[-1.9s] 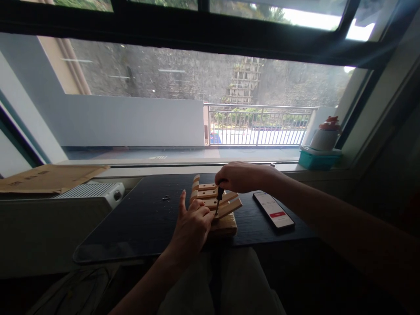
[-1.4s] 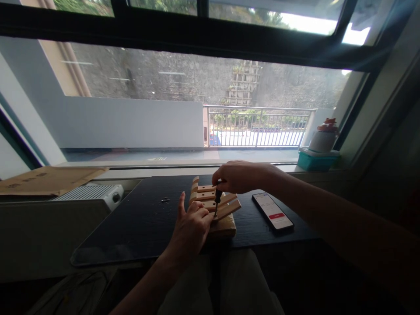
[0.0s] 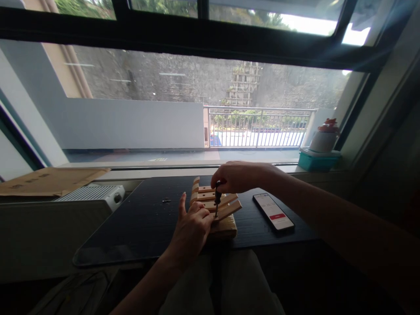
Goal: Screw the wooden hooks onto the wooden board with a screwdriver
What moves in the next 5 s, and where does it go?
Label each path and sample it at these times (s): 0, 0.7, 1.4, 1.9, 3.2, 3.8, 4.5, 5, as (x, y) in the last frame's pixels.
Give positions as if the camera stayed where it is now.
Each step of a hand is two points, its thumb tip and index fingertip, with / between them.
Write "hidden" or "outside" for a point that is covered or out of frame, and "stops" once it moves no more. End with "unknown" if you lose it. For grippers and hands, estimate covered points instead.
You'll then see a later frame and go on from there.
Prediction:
wooden board with four hooks: (214, 209) (214, 209) (212, 208) (210, 207) (209, 206) (209, 204) (210, 209) (204, 203)
left hand: (211, 221)/(217, 223) (211, 221)/(217, 223) (210, 238)/(220, 227) (211, 235)/(215, 214) (206, 244)/(216, 222) (206, 245)/(216, 223) (205, 183)/(202, 188) (181, 181)/(181, 182)
right hand: (220, 191)/(213, 193) (219, 191)/(211, 191) (223, 187)/(224, 195) (223, 184)/(229, 192) (214, 183)/(214, 190) (216, 184)/(217, 192) (219, 189)/(220, 194) (215, 191)/(216, 196)

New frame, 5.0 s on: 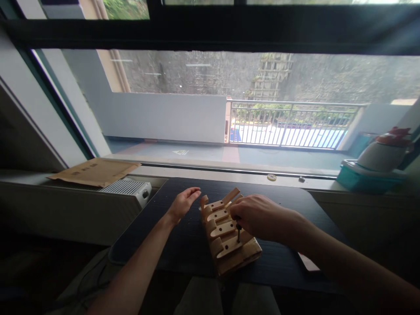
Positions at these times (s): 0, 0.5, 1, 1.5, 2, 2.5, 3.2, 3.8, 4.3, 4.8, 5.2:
black-handled screwdriver: (239, 227) (249, 234) (249, 237) (257, 222) (261, 231) (260, 229) (261, 230) (261, 230) (258, 226) (256, 224) (254, 224)
wooden board with four hooks: (228, 232) (226, 244) (230, 250) (225, 223) (228, 236) (228, 234) (230, 236) (228, 235) (229, 236) (226, 236) (226, 236)
left hand: (203, 195)/(203, 193) (209, 228)/(214, 210) (215, 229)/(216, 226) (212, 234)/(216, 220) (254, 212)/(256, 199) (243, 211)/(252, 212) (250, 220)/(254, 213) (245, 213)/(255, 208) (257, 201)/(255, 204) (267, 215)/(253, 188) (256, 218)/(252, 204)
right hand: (241, 220)/(241, 225) (244, 223)/(243, 229) (245, 223)/(241, 226) (258, 229)/(252, 224) (264, 240)/(259, 229) (265, 238)/(259, 227) (264, 234)/(257, 225) (263, 233)/(256, 229) (263, 234)/(255, 228) stops

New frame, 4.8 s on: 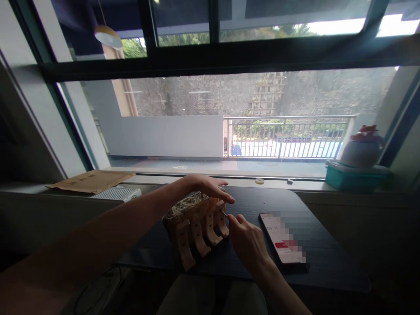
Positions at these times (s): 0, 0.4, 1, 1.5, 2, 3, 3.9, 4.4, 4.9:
black-handled screwdriver: (229, 217) (228, 217) (227, 216) (226, 213) (221, 211) (217, 206) (227, 210) (229, 213) (224, 214)
left hand: (233, 202)/(229, 184) (226, 209)/(228, 199) (229, 190)/(220, 177) (199, 207)/(205, 191) (195, 205)/(208, 199) unknown
right hand: (235, 224)/(228, 219) (234, 226)/(227, 220) (231, 224)/(225, 218) (227, 217)/(224, 218) (217, 214)/(221, 221) (217, 209)/(215, 212) (217, 214)/(220, 204) (216, 216)/(222, 210) (215, 219)/(219, 220)

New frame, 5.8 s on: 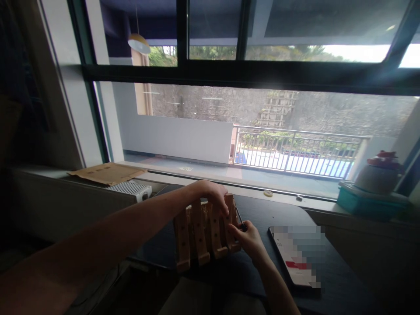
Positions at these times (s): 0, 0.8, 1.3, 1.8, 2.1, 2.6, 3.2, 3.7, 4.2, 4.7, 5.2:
right hand: (230, 226)/(237, 230) (246, 228)/(247, 221) (245, 230)/(241, 231) (248, 231)/(241, 231) (249, 235)/(237, 231) (245, 233)/(239, 228) (241, 224)/(237, 226) (249, 231)/(239, 231) (248, 225)/(240, 224) (246, 228)/(241, 230) (251, 233)/(240, 232)

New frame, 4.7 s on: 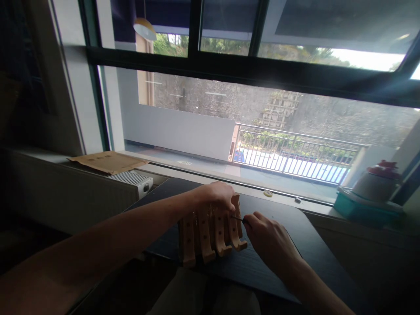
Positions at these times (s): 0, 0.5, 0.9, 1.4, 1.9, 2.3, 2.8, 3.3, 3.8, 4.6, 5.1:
right hand: (250, 226)/(245, 227) (255, 231)/(244, 228) (256, 231)/(245, 226) (257, 233)/(241, 224) (249, 225)/(241, 216) (252, 229)/(242, 222) (250, 230)/(241, 223) (249, 226)/(243, 223) (255, 234)/(244, 230) (248, 232)/(241, 225) (249, 228)/(245, 228)

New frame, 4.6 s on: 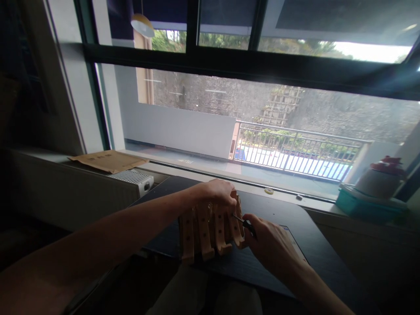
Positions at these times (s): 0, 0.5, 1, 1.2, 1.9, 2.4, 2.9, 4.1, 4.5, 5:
right hand: (248, 229)/(242, 223) (250, 226)/(245, 225) (251, 225)/(247, 231) (249, 221)/(247, 230) (259, 233)/(247, 225) (261, 235)/(249, 230) (264, 236)/(248, 231) (252, 228)/(248, 224) (257, 231)/(246, 225) (257, 230)/(249, 221)

